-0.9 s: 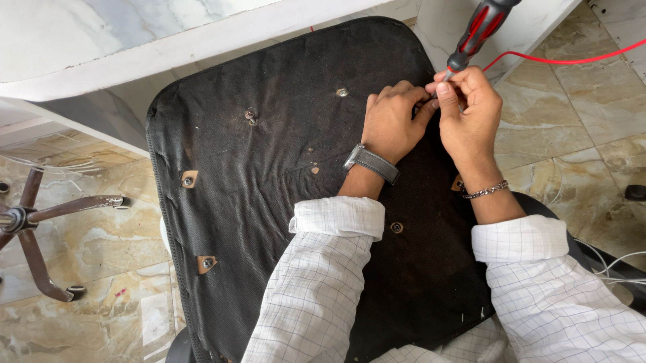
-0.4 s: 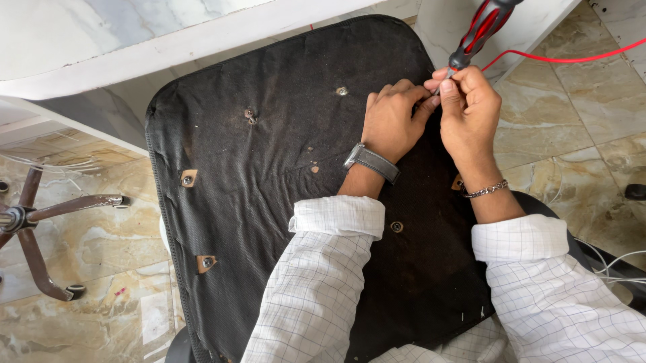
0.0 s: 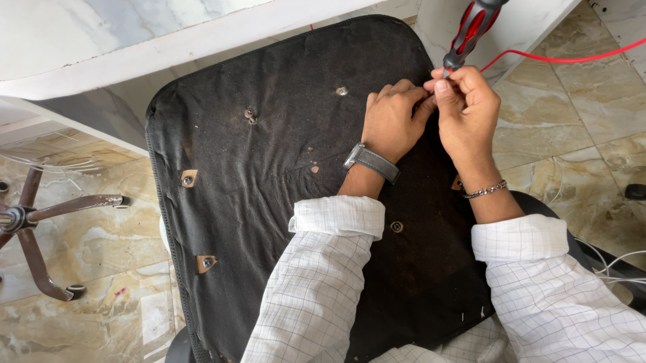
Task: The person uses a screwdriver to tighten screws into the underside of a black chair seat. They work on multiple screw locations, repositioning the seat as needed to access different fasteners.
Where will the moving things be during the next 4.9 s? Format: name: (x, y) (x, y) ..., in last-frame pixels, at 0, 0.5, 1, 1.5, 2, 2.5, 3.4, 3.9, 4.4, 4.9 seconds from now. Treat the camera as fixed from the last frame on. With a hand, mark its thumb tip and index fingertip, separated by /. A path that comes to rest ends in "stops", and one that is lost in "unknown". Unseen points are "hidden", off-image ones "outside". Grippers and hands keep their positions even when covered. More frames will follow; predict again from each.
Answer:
red and black screwdriver: (462, 46) (465, 49) (470, 50) (458, 49) (465, 49) (467, 52) (475, 56) (467, 52) (479, 58) (459, 45)
right hand: (438, 80)/(437, 76) (439, 83)/(442, 79) (440, 80)/(438, 76) (435, 82)/(434, 78) (442, 79)/(435, 79) (442, 79)/(436, 76) (438, 78)/(447, 79) (434, 79)/(447, 80) (438, 79)/(451, 80) (438, 77)/(432, 72)

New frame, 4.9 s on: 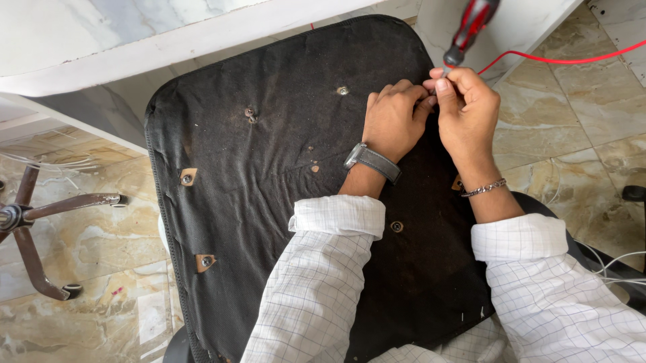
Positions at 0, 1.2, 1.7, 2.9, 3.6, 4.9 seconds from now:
red and black screwdriver: (460, 45) (448, 54) (444, 57) (458, 61) (371, 149) (333, 186)
left hand: (432, 101)/(425, 101) (431, 100)/(428, 96) (431, 101)/(426, 96) (430, 102)/(428, 95) (310, 163)/(313, 173) (297, 199)/(288, 178)
right hand: (439, 77)/(433, 72) (430, 85)/(431, 84) (430, 85)/(432, 86) (428, 86)/(431, 85) (417, 112)/(457, 73) (351, 167)/(358, 167)

